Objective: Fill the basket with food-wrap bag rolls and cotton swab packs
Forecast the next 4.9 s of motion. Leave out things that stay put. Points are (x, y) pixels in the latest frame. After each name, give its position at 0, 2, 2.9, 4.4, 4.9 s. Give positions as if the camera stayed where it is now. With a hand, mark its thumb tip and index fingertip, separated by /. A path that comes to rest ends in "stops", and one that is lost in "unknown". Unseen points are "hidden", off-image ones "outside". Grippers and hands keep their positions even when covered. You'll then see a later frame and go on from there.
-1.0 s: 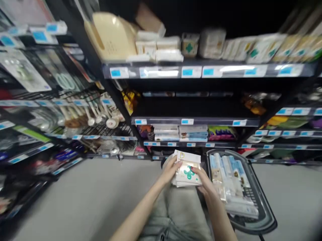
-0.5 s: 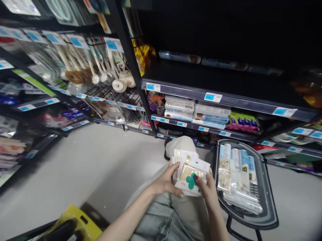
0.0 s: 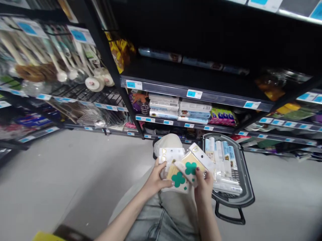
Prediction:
stack of cotton swab packs with green clovers: (174, 173) (177, 167) (177, 167) (179, 173) (176, 170)
cotton swab pack with green clover: (194, 166) hidden (228, 168) stops
cotton swab pack with green clover: (178, 177) (180, 175) (182, 174) (215, 171) (196, 178)
left hand: (174, 183)/(175, 164) (175, 178)/(173, 163) (176, 177)/(173, 164) (175, 169)/(175, 168) (176, 169)/(175, 170)

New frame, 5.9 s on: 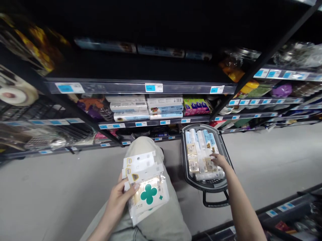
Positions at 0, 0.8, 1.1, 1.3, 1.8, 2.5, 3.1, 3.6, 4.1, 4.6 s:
stack of cotton swab packs with green clovers: (145, 186) (146, 186) (144, 183) (138, 182) (136, 175) (136, 174) (142, 183) (142, 183) (142, 183) (142, 181)
cotton swab pack with green clover: (148, 192) (149, 192) (150, 191) (158, 188) (152, 198) (153, 195) (219, 166) (209, 165) (208, 165) (206, 164)
left hand: (138, 183)/(139, 180) (138, 183)/(139, 181) (139, 183)/(141, 181) (141, 185)/(136, 190) (138, 183)/(134, 192) (137, 185)/(133, 193) (139, 182)/(138, 185) stops

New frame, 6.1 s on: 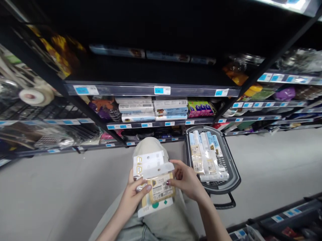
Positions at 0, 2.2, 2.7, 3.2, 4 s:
stack of cotton swab packs with green clovers: (150, 173) hidden (152, 171) (154, 179) (153, 171)
cotton swab pack with green clover: (161, 184) (210, 147) (204, 148) stops
cotton swab pack with green clover: hidden hidden (157, 177) (182, 172) (161, 190)
right hand: (169, 183)/(169, 164) (212, 139)/(213, 139) (160, 179)/(165, 171) (180, 181)/(188, 173) (169, 178)/(170, 171)

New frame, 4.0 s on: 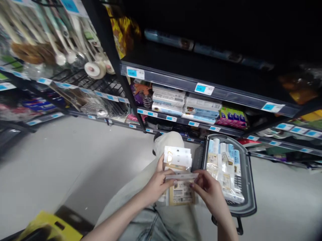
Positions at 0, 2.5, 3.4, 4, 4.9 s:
stack of cotton swab packs with green clovers: (176, 167) (179, 164) (177, 159) (177, 160) (176, 156)
cotton swab pack with green clover: hidden (181, 178) (178, 174) (181, 179) (231, 148)
left hand: (175, 179)/(176, 180) (181, 180)/(177, 177) (177, 178)/(179, 169) (179, 178)/(180, 167) (178, 173)/(175, 168)
right hand: (191, 181)/(192, 174) (217, 167)/(215, 167) (190, 198)/(186, 181) (190, 179)/(192, 164) (236, 149)/(235, 152)

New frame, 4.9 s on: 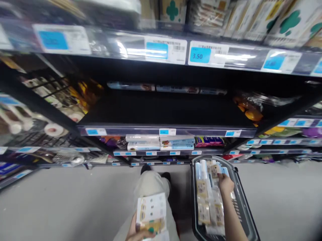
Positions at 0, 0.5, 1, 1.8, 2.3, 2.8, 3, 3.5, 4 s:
stack of cotton swab packs with green clovers: (151, 214) (153, 213) (155, 212) (146, 229) (145, 221) (145, 223) (149, 217) hidden hidden
cotton swab pack with green clover: (215, 172) (211, 165) (212, 168) (212, 168) (212, 168) (212, 168) hidden hidden hidden
cotton swab pack with green clover: (152, 226) (154, 226) (157, 225) outside outside (165, 235) (214, 187) (212, 166) (212, 165)
right hand: (220, 174)/(220, 177) (210, 167)/(212, 169) (194, 197)/(195, 198) outside outside (175, 232)/(174, 231) (216, 189)/(216, 189) (210, 169)/(212, 171) (212, 166)/(214, 172)

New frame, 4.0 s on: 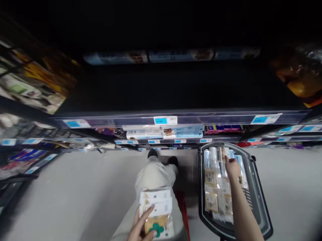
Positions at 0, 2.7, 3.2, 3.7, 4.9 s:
stack of cotton swab packs with green clovers: hidden hidden hidden (154, 207) (147, 228)
right hand: (225, 156)/(227, 162) (224, 157)/(227, 158) (225, 153)/(229, 156) (176, 215)/(177, 212) outside/(136, 238)

